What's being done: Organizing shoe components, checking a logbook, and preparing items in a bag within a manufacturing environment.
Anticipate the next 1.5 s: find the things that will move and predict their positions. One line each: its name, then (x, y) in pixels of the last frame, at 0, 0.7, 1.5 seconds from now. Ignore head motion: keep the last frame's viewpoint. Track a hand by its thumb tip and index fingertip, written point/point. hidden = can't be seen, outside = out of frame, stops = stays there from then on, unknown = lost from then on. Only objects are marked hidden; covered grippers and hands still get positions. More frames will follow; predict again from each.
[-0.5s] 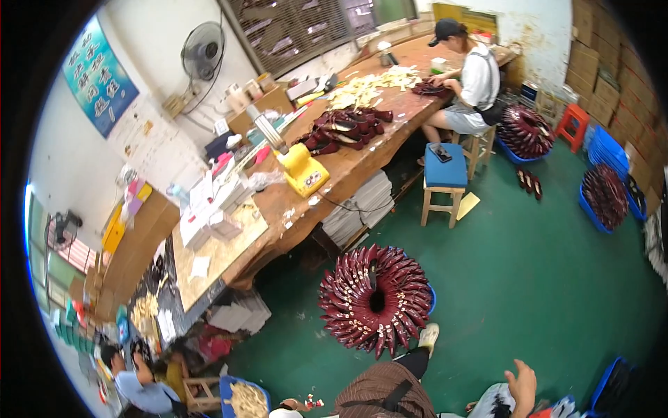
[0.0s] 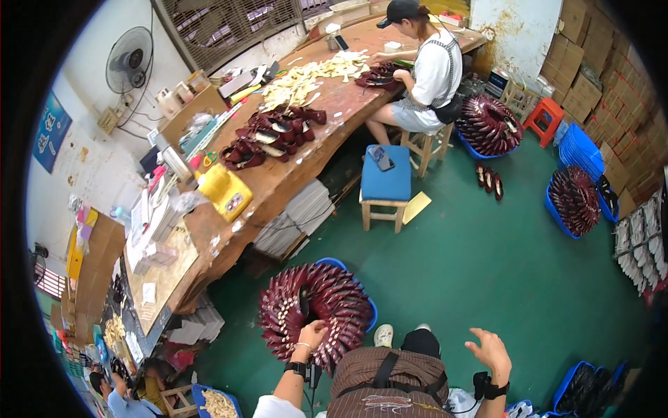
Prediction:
left hand: (327, 329)/(323, 322) (367, 354)/(373, 354) (425, 257)/(406, 262)
right hand: (468, 344)/(474, 329) (421, 189)/(421, 187) (384, 176)/(390, 172)

